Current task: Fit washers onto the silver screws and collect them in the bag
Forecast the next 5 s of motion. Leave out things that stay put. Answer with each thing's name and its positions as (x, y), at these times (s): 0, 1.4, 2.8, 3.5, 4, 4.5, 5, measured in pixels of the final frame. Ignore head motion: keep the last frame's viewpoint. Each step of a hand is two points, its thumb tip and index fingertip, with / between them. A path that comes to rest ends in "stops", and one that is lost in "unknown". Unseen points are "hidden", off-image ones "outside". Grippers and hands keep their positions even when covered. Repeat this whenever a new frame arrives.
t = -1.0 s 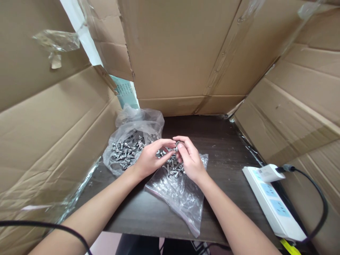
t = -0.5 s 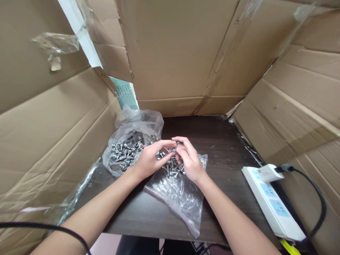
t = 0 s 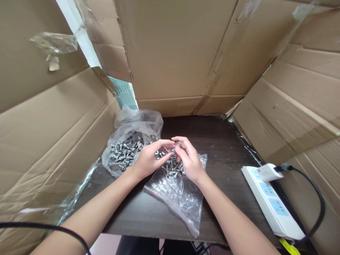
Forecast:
silver screw with washers: (174, 149) (173, 150) (143, 135) hidden hidden hidden hidden
left hand: (172, 153)/(173, 144) (172, 154)/(173, 146) (144, 136)/(144, 134) (172, 157)/(173, 148) (170, 155)/(171, 150) (169, 152)/(169, 151) (169, 152)/(170, 152)
right hand: (176, 147)/(171, 141) (176, 147)/(171, 141) (176, 146)/(173, 143) (177, 152)/(174, 149) (176, 153)/(173, 153) (177, 153)/(173, 149) (177, 153)/(173, 146)

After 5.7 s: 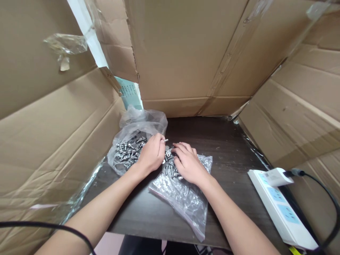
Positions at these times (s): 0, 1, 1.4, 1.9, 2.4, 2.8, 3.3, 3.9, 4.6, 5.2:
silver screw: (165, 140) (173, 146) (176, 148) (175, 149) (168, 143) (165, 142) (165, 145) (159, 134) (163, 137) (172, 149)
left hand: (162, 140)/(164, 143) (170, 146)/(171, 146) (174, 149)/(174, 148) (174, 150)/(173, 150) (165, 142)/(165, 148) (164, 140)/(161, 148) (163, 144)/(160, 150) (159, 136)/(160, 138) (162, 138)/(163, 140) (173, 151)/(172, 151)
right hand: (176, 156)/(170, 152) (181, 147)/(178, 147) (180, 147)/(178, 143) (181, 148)/(177, 148) (182, 152)/(177, 150) (180, 154)/(175, 155) (190, 150)/(185, 151) (162, 153)/(164, 154) (166, 152)/(162, 152) (176, 149)/(173, 147)

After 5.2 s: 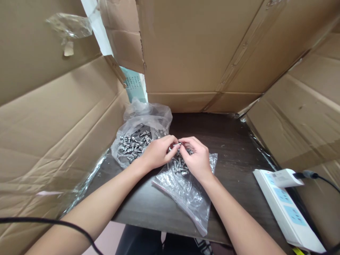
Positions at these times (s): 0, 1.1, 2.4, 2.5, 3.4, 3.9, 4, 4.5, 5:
silver screw: (177, 145) (174, 134) (178, 139) stops
left hand: (178, 146)/(176, 146) (173, 136)/(175, 133) (174, 141)/(178, 138) (176, 142)/(181, 138) (176, 143)/(180, 131) (177, 145)/(182, 133) (176, 143)/(181, 132) stops
right hand: (181, 144)/(178, 142) (188, 142)/(180, 141) (182, 142)/(180, 142) (184, 140)/(182, 141) (183, 143)/(180, 141) (182, 142)/(181, 137) (181, 143)/(178, 138) (180, 145)/(181, 134) (182, 145)/(179, 136)

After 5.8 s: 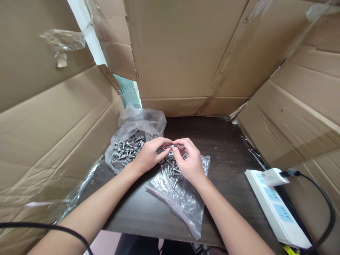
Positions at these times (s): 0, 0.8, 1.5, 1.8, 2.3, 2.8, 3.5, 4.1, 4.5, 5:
right hand: (175, 147)/(172, 144) (177, 146)/(174, 149) (178, 146)/(179, 156) (178, 146)/(178, 155) (178, 148)/(176, 138) (179, 147)/(175, 138) (179, 147)/(174, 140) (179, 148)/(174, 140) (179, 147)/(175, 139) (178, 148)/(173, 142)

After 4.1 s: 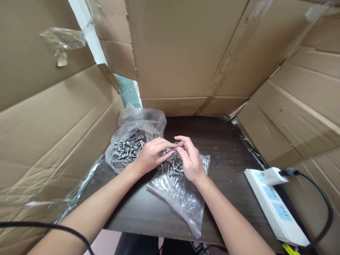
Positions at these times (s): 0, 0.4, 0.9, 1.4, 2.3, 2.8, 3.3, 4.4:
left hand: (175, 151)/(177, 148) (174, 152)/(177, 144) (174, 152)/(177, 139) (174, 152)/(176, 138) (175, 153)/(177, 139) stops

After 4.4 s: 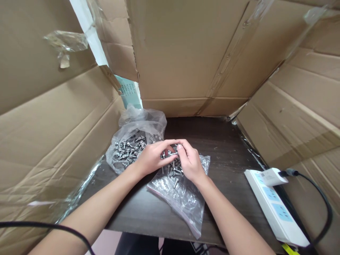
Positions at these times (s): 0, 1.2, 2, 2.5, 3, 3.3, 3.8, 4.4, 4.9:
left hand: (176, 155)/(179, 142) (175, 154)/(176, 147) (174, 152)/(175, 143) (173, 152)/(176, 143) (173, 151)/(175, 149) (174, 152)/(174, 150) stops
right hand: (179, 146)/(173, 144) (178, 147)/(172, 143) (177, 148)/(176, 136) (177, 149)/(176, 136) (179, 147)/(175, 140) (178, 149)/(173, 141) stops

